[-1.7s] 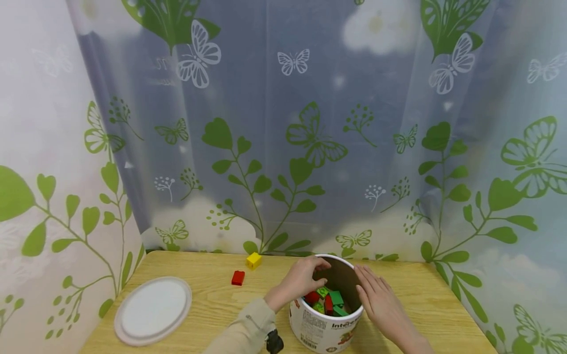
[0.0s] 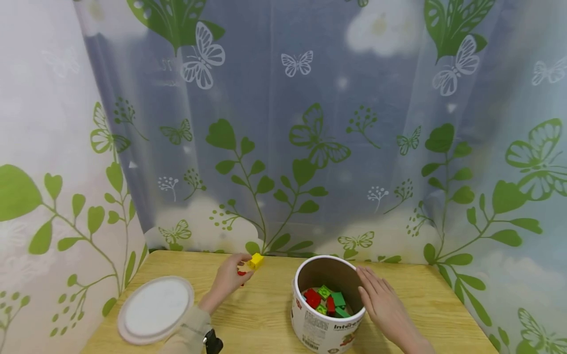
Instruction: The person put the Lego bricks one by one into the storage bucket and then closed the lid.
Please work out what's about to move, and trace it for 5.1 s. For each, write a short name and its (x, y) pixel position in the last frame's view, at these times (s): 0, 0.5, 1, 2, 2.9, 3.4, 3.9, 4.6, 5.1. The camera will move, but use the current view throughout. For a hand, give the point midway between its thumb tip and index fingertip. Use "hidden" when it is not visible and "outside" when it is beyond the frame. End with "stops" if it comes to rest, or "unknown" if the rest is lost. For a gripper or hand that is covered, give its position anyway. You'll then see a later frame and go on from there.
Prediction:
red Lego brick: (241, 275) (240, 277) (240, 277) (257, 267) (289, 266) (314, 271) (325, 274) (326, 278) (324, 292)
left hand: (254, 261) (247, 270) (244, 272) (261, 264) (291, 263) (316, 267) (326, 270) (327, 271) (324, 263)

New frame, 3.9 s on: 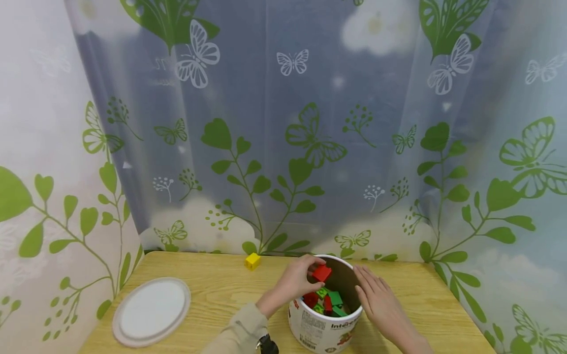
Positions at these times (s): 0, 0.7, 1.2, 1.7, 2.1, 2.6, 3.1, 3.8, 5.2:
red Lego brick: (322, 273) (323, 277) (321, 291) stops
yellow Lego brick: (252, 261) (252, 261) (252, 261) (252, 261) (252, 261) (254, 260) (253, 258) (252, 260) (264, 273)
left hand: (323, 269) (324, 271) (321, 262) (304, 252) (281, 253) (264, 252) (256, 253) (255, 257) (265, 269)

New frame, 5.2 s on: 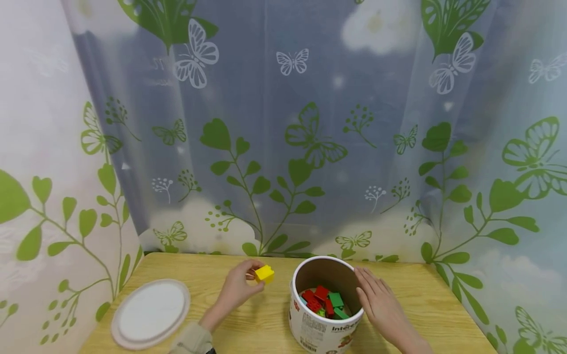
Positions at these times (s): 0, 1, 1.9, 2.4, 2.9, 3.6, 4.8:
yellow Lego brick: (264, 274) (299, 266) (329, 278) (327, 285) (314, 303) stops
left hand: (265, 270) (299, 262) (326, 274) (325, 279) (327, 276) (323, 269) (250, 257)
right hand: (352, 275) (352, 275) (352, 274) (352, 274) (352, 275) (351, 274) (284, 278)

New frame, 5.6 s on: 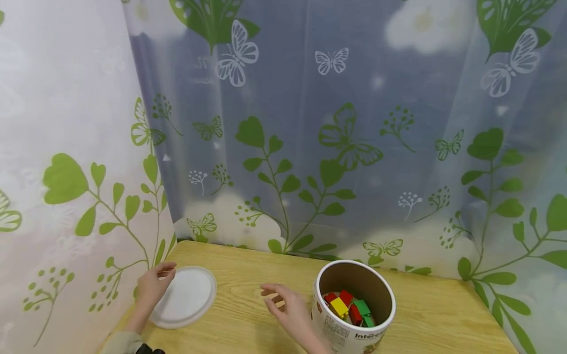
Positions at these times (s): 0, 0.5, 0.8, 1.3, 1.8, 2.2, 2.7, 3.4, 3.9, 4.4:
round white bucket lid: (183, 296) (181, 296) (185, 296) (203, 298) (224, 302) (227, 303) (231, 294) (241, 279) (263, 264) (296, 258)
left hand: (182, 263) (161, 280) (161, 282) (181, 284) (200, 287) (204, 287) (206, 279) (215, 260) (234, 244) (263, 238)
right hand: (262, 286) (263, 290) (260, 293) (261, 295) (262, 296) (262, 298) (266, 291) (277, 277) (300, 263) (333, 256)

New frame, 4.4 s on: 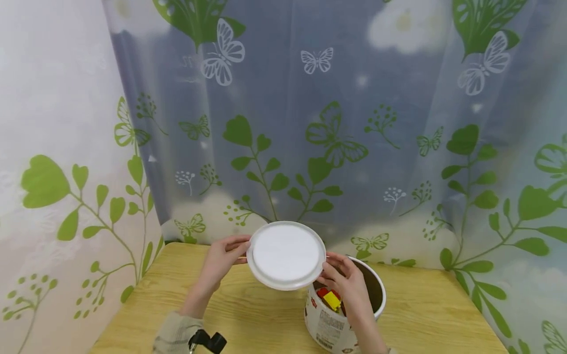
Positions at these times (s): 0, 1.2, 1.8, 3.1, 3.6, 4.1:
round white bucket lid: (286, 255) (328, 262) (331, 248) (346, 275) (349, 284) (348, 286)
left hand: (253, 236) (291, 247) (291, 238) (311, 252) (314, 262) (313, 263)
right hand: (322, 252) (366, 258) (367, 254) (379, 270) (380, 281) (380, 281)

